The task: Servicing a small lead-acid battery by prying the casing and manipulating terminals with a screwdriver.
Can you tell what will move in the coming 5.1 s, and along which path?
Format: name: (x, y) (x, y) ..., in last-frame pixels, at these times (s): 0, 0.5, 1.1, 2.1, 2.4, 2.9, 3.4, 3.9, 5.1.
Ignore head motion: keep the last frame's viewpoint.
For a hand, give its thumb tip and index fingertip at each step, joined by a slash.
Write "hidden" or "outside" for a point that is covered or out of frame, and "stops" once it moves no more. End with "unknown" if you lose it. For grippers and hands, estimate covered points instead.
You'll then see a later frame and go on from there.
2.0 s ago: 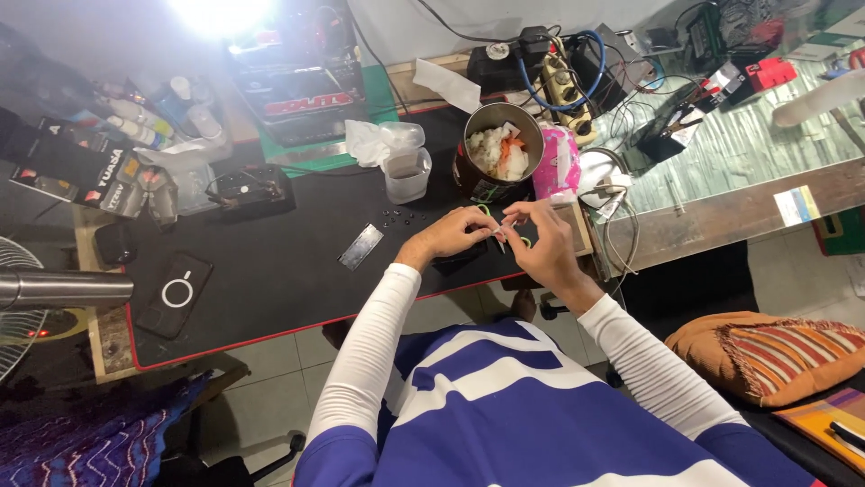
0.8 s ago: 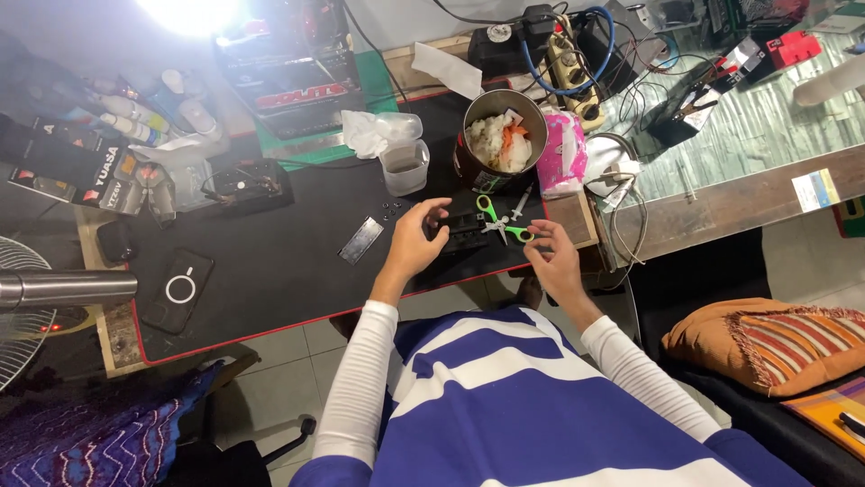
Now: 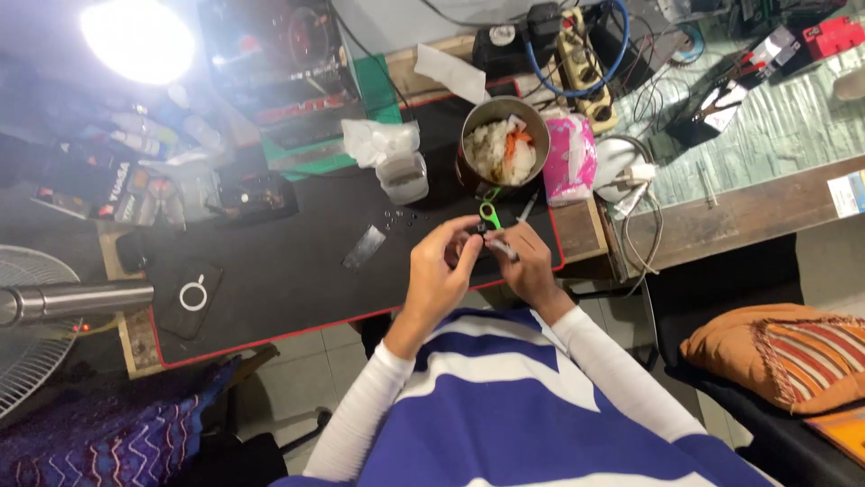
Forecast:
thin clear syringe: (501, 249) (508, 196) (524, 215) (513, 216) (511, 215) (505, 214) hidden hidden hidden
left hand: (479, 237)/(478, 219) (526, 237)/(525, 216) (548, 238)/(481, 144) (528, 232)/(500, 185) (524, 224)/(498, 192) (514, 213)/(493, 197) (498, 197)/(497, 208) (498, 216)/(511, 210) (502, 219)/(516, 206)
right hand: (483, 240)/(489, 245) (521, 194)/(536, 171) (507, 169)/(509, 189) (509, 181)/(514, 201) (508, 184)/(513, 205) (505, 187)/(511, 209) (509, 175)/(515, 196) (514, 188)/(497, 193) (511, 192)/(508, 193)

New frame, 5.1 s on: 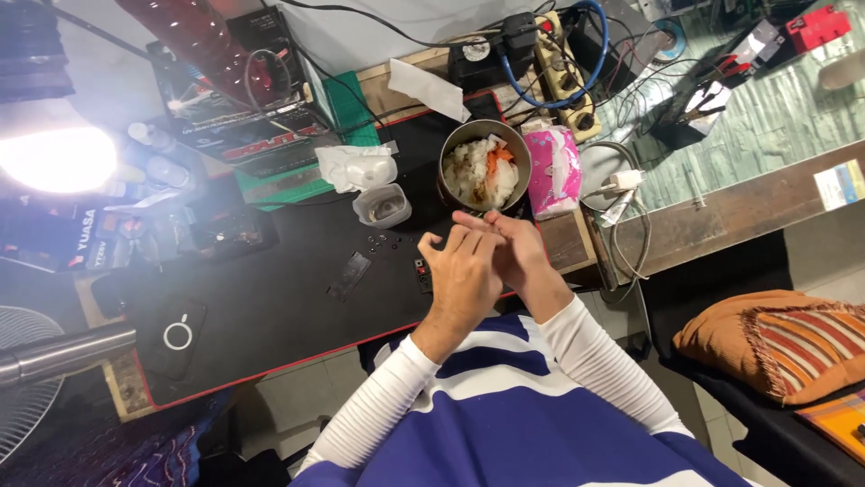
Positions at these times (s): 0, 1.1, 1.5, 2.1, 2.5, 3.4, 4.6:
thin clear syringe: hidden hidden hidden (535, 189) (515, 186) (468, 261) (482, 279)
left hand: (484, 256)/(497, 243) (496, 253)/(505, 251) (493, 258)/(502, 254) (499, 257)/(507, 256) (498, 241)/(504, 243) (465, 287)/(465, 290) (465, 275)/(467, 268)
right hand: (493, 217)/(490, 219) (494, 211)/(483, 220) (494, 210)/(471, 207) (501, 213)/(490, 244) (501, 209)/(484, 213) (461, 285)/(454, 279) (455, 269)/(464, 280)

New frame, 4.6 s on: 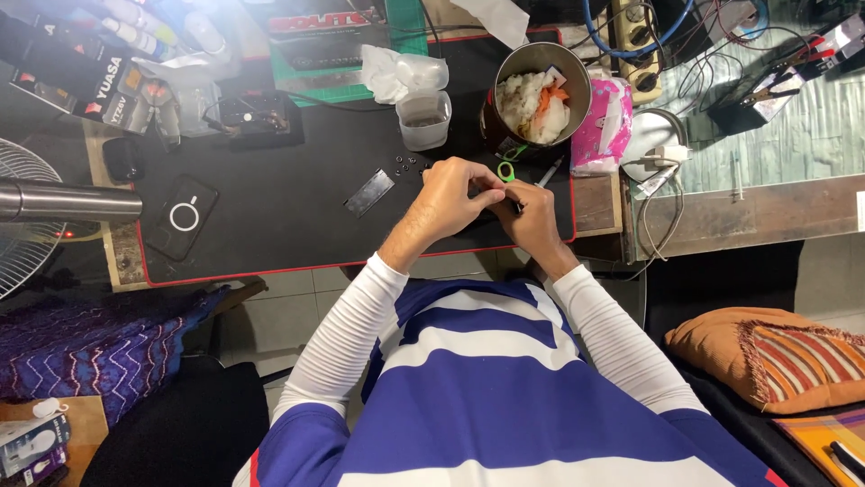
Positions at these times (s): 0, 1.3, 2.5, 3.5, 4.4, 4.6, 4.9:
thin clear syringe: (515, 206) hidden hidden hidden (496, 240) (493, 231) (519, 204)
left hand: (502, 194)/(504, 188) (488, 201)/(491, 196) (481, 203)/(485, 198) (484, 201)/(488, 197) (496, 293)/(502, 287) (493, 291)/(500, 286) (499, 265)/(507, 267)
right hand: (488, 193)/(494, 206) (486, 202)/(480, 199) (487, 204)/(483, 199) (485, 202)/(491, 208) (515, 228)/(495, 238) (496, 222)/(482, 235) (522, 194)/(511, 199)

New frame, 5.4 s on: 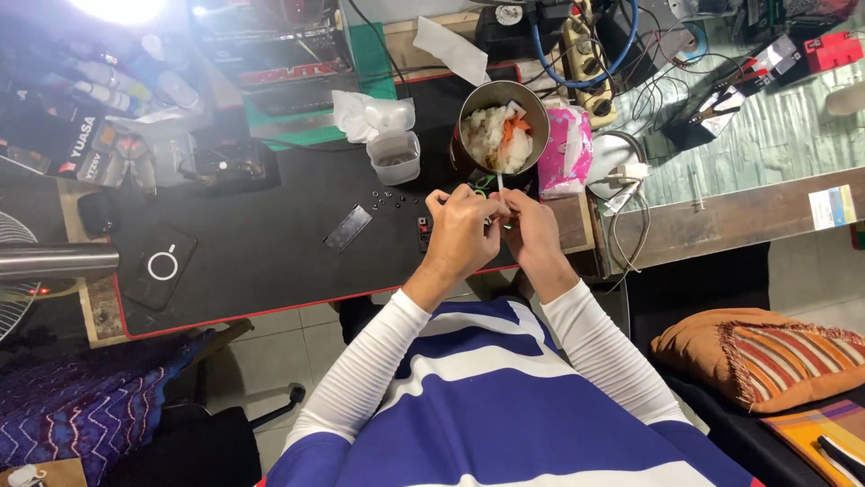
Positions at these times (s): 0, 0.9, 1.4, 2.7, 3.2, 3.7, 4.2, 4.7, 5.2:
thin clear syringe: (501, 189) (511, 190) (467, 258) (465, 258) (470, 259) (472, 261) (473, 260) (510, 203) (505, 183)
left hand: (494, 226)/(499, 222) (492, 229)/(501, 222) (469, 290)/(476, 282) (469, 283)/(475, 279) (478, 288)/(483, 285) (490, 312)/(496, 309) (497, 316)/(500, 313) (512, 243)/(516, 242) (513, 211)/(517, 205)
right hand: (500, 192)/(496, 197) (509, 186)/(501, 190) (464, 254)/(462, 259) (461, 250)/(461, 255) (465, 249)/(465, 257) (466, 250)/(464, 257) (467, 248)/(464, 253) (506, 180)/(497, 185) (505, 176)/(497, 178)

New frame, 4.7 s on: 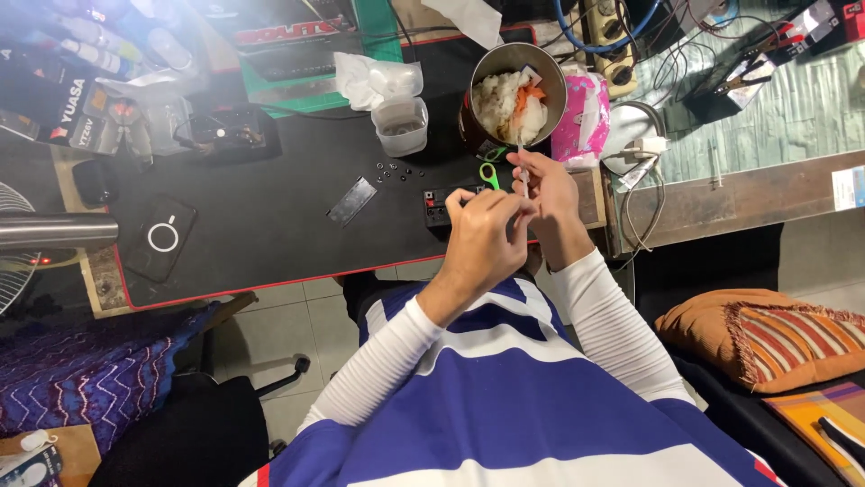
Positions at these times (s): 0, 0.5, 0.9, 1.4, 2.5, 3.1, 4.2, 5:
thin clear syringe: (523, 176) (518, 154) (487, 225) (479, 232) (458, 235) (459, 231) (459, 238) (460, 241)
left hand: (525, 219)/(529, 218) (527, 185)/(531, 178) (497, 264)/(504, 262) (487, 265)/(495, 258) (449, 269)/(453, 267) (454, 268)/(457, 246) (452, 271)/(457, 264) (457, 281)/(459, 278)
right hand: (519, 151)/(509, 157) (518, 147)/(509, 150) (487, 222)/(481, 230) (474, 225)/(473, 233) (451, 231)/(449, 239) stops

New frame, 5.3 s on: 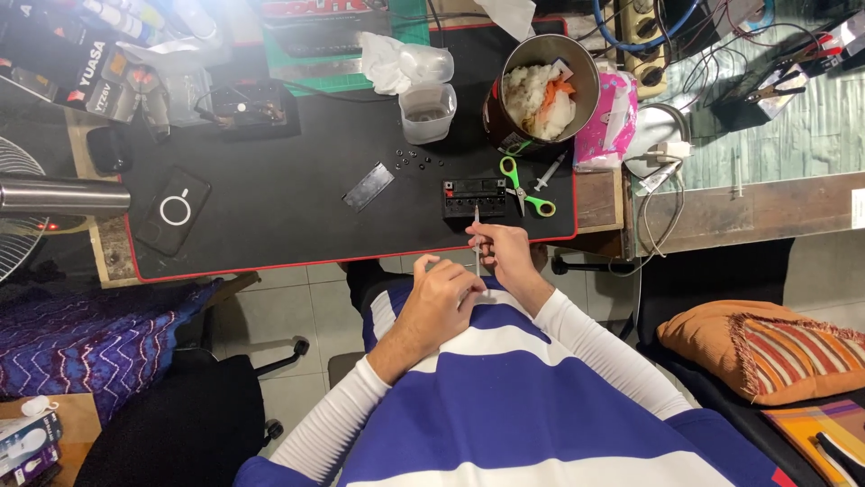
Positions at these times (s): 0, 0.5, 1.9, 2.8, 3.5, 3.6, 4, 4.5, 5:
thin clear syringe: (477, 238) (527, 197) (543, 170) (510, 231) (506, 217) (511, 209) (515, 197) (493, 236) (468, 229)
left hand: (474, 293)/(477, 292) (515, 267)/(519, 272) (540, 210)/(550, 208) (522, 264)/(522, 262) (531, 255)/(529, 253) (541, 258)/(541, 243) (566, 262)/(556, 202) (508, 266)/(489, 247) (468, 255)/(463, 247)
right hand: (471, 225)/(468, 231) (521, 174)/(511, 181) (545, 156)/(532, 161) (503, 225)/(502, 234) (506, 211)/(510, 227) (509, 207)/(509, 214) (510, 198)/(511, 195) (491, 232)/(483, 227) (464, 225)/(463, 229)

